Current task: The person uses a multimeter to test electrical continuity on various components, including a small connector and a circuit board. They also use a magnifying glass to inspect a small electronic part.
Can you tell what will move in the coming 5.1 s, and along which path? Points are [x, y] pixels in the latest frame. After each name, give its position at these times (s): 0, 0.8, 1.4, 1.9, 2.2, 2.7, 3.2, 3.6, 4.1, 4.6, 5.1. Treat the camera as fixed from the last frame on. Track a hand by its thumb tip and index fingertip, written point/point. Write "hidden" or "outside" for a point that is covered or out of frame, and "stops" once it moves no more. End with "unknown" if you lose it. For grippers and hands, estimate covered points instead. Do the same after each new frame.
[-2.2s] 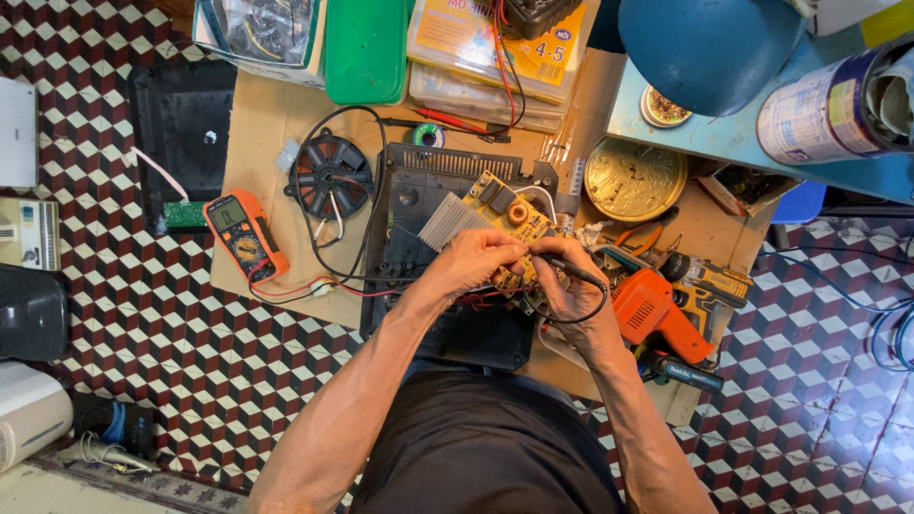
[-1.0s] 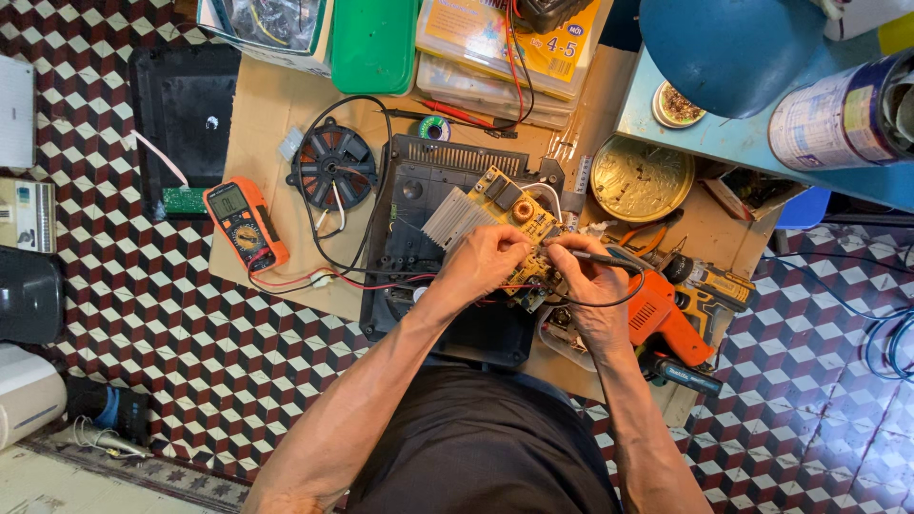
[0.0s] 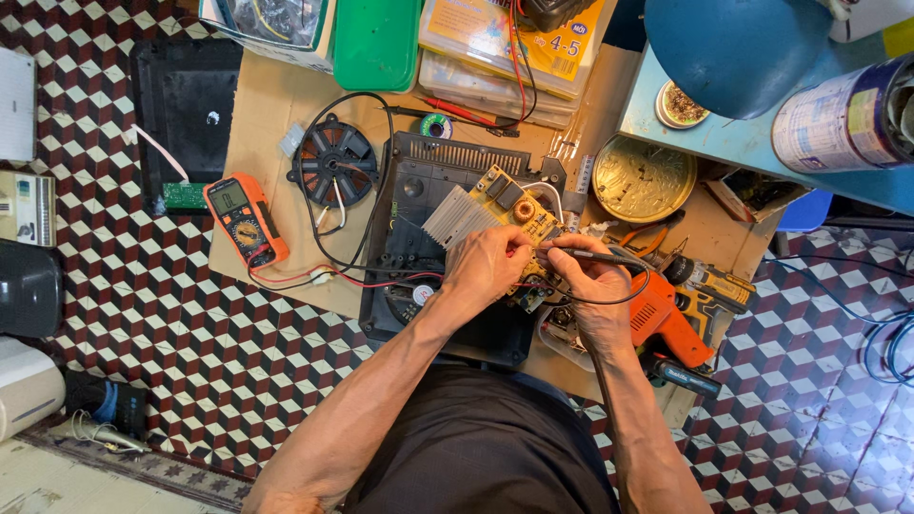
black multimeter probe: [597, 256] [594, 257] [569, 248] [497, 257] [461, 259] [418, 266] [381, 280] [360, 279] [367, 279] [382, 284] [381, 282]
red multimeter probe: [516, 248] [516, 251] hidden hidden hidden hidden hidden hidden hidden [338, 270] [343, 273]
tiny diode-like component: [538, 246] [539, 248] [516, 242] [448, 258] [413, 256] [379, 258] [350, 268] [330, 269] [339, 267] stops
left hand: [527, 246]/[527, 246] [526, 249]/[529, 246] [504, 242]/[505, 243] [438, 264]/[445, 259] [404, 261]/[413, 255] [371, 263]/[380, 258] [343, 272]/[353, 267] [326, 274]/[335, 270] [336, 271]/[345, 266] stops
right hand: [556, 253]/[555, 242] [555, 254]/[552, 244] [529, 245]/[527, 236] [462, 260]/[462, 250] [425, 260]/[426, 250] [386, 263]/[390, 254] [354, 274]/[359, 267] [333, 275]/[339, 269] [339, 273]/[345, 267] [352, 275]/[359, 268] [350, 273]/[355, 267]

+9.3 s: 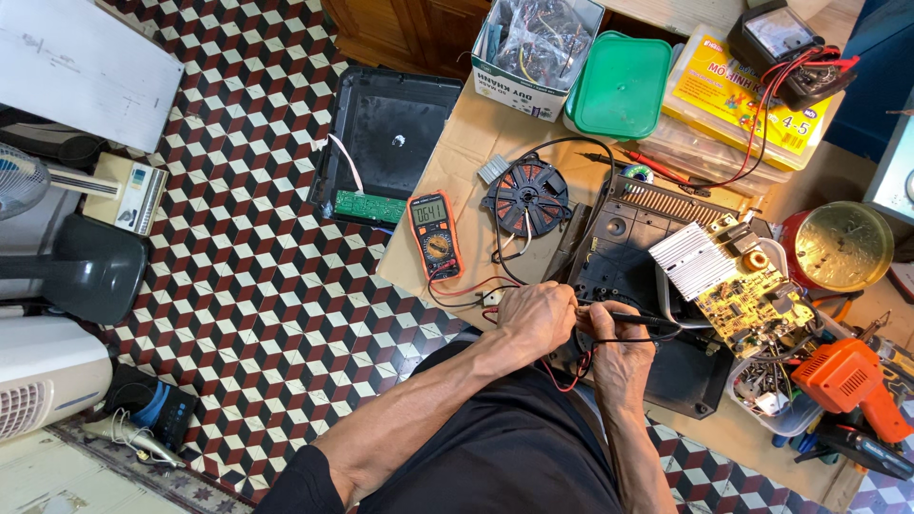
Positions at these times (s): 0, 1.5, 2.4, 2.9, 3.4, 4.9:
black multimeter probe: [631, 318] [672, 348] [622, 315] hidden hidden [645, 308]
red multimeter probe: hidden [576, 311] [573, 311] [583, 300] [583, 297] [602, 292]
yellow circuit board with heatsink: [733, 286] [733, 286] [733, 286] [733, 286] [733, 286] [757, 285]
tiny diode-like component: [580, 307] [617, 323] hidden hidden hidden hidden
left hand: [571, 310]/[566, 306] [611, 322]/[606, 317] [601, 273]/[598, 275] [568, 280]/[570, 283] [586, 280]/[587, 283] [832, 335]/[826, 339]
right hand: [597, 309]/[595, 306] [645, 330]/[637, 325] [645, 347]/[658, 317] [599, 266]/[613, 258] [611, 276]/[617, 272] outside

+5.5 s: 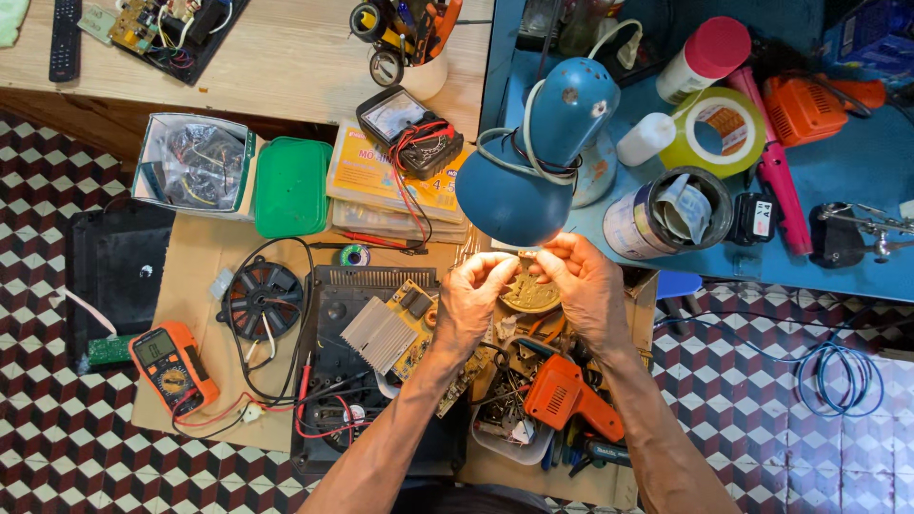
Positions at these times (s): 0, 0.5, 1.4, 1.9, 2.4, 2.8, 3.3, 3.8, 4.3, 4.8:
open tin can with white and blue label: [668, 216] [668, 216] [668, 216] [668, 216] [668, 216] [668, 216] [668, 216] [696, 217] stops
small electronic part with wire leads: [526, 254] [541, 252] [564, 249] [571, 240] stops
left hand: [511, 263]/[516, 260] [495, 260]/[501, 258] [517, 263]/[518, 266] [553, 257]/[551, 267] [557, 261]/[553, 264] [565, 278]/[563, 270] [563, 282]/[562, 274] [573, 293]/[567, 288] [575, 291]/[568, 286] [535, 269]/[541, 274]
right hand: [542, 255]/[538, 242] [516, 258]/[512, 248] [569, 247]/[565, 240] [579, 241]/[578, 234] [575, 274]/[571, 252] [575, 280]/[576, 252] [578, 284]/[579, 257] [617, 264]/[624, 229] [618, 265]/[630, 231] [569, 268]/[563, 265]

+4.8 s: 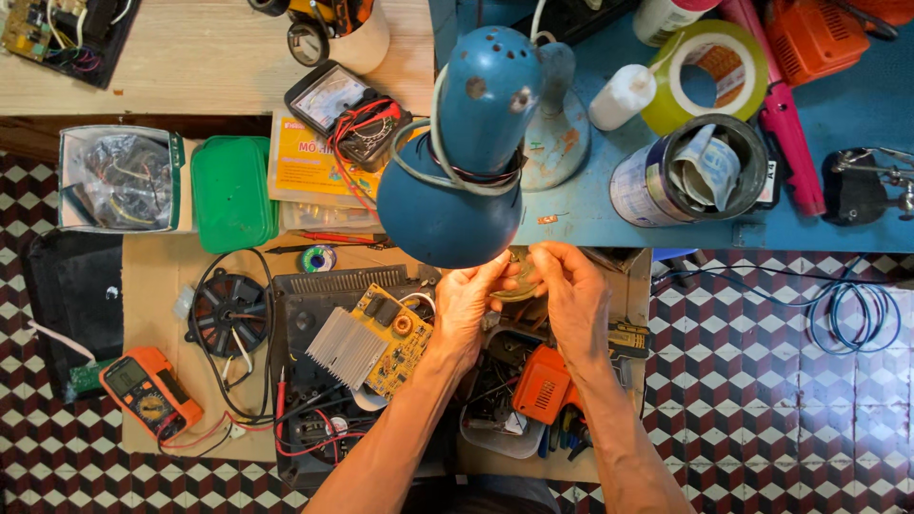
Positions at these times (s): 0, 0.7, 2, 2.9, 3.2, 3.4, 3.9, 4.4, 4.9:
magnifying glass on a clip stand: [878, 183] [878, 183] [878, 183] [878, 183] [878, 183] [878, 183] [878, 183] [878, 183] outside
small electronic part with wire leads: [547, 218] [547, 218] [558, 217] [552, 220] [563, 226] [523, 254] [486, 286] [510, 306] hidden
left hand: [502, 256]/[511, 259] [501, 258]/[515, 256] [497, 256]/[505, 257] [501, 251]/[507, 253] [507, 248]/[511, 247] [506, 254]/[510, 251] [476, 280]/[480, 275] [502, 296]/[503, 292] [531, 282]/[530, 277]
right hand: [541, 250]/[535, 247] [526, 261]/[520, 258] [558, 229]/[569, 228] [557, 230]/[559, 214] [558, 230]/[564, 225] [533, 259]/[537, 249] [495, 290]/[499, 279] [526, 316]/[531, 296] outside

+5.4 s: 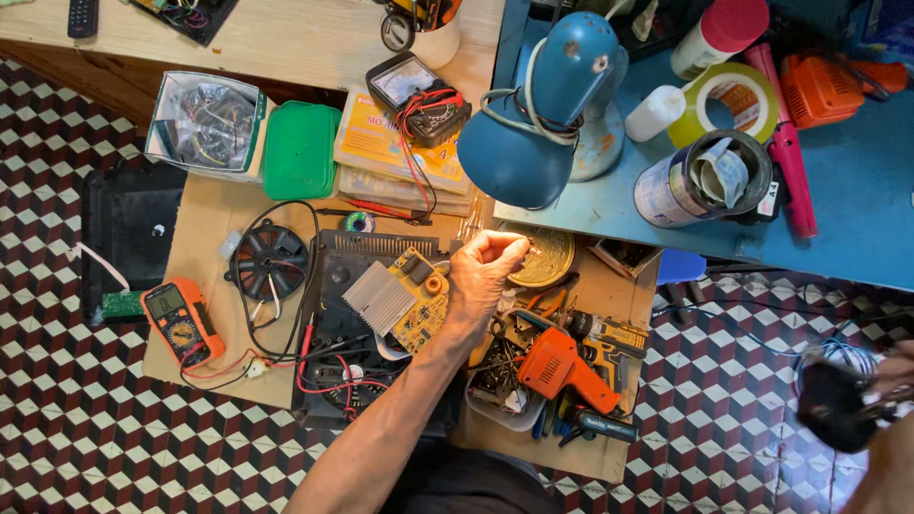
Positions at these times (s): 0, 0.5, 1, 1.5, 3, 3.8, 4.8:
magnifying glass on a clip stand: [874, 397] [516, 290] [474, 283] [468, 279] [456, 278] [452, 279] [448, 281]
left hand: [523, 244]/[523, 242] [495, 244]/[494, 240] [495, 250]/[495, 245] stops
right hand: [904, 352]/[869, 369] [543, 326]/[533, 312] [505, 318]/[502, 315] [508, 314]/[506, 309] stops

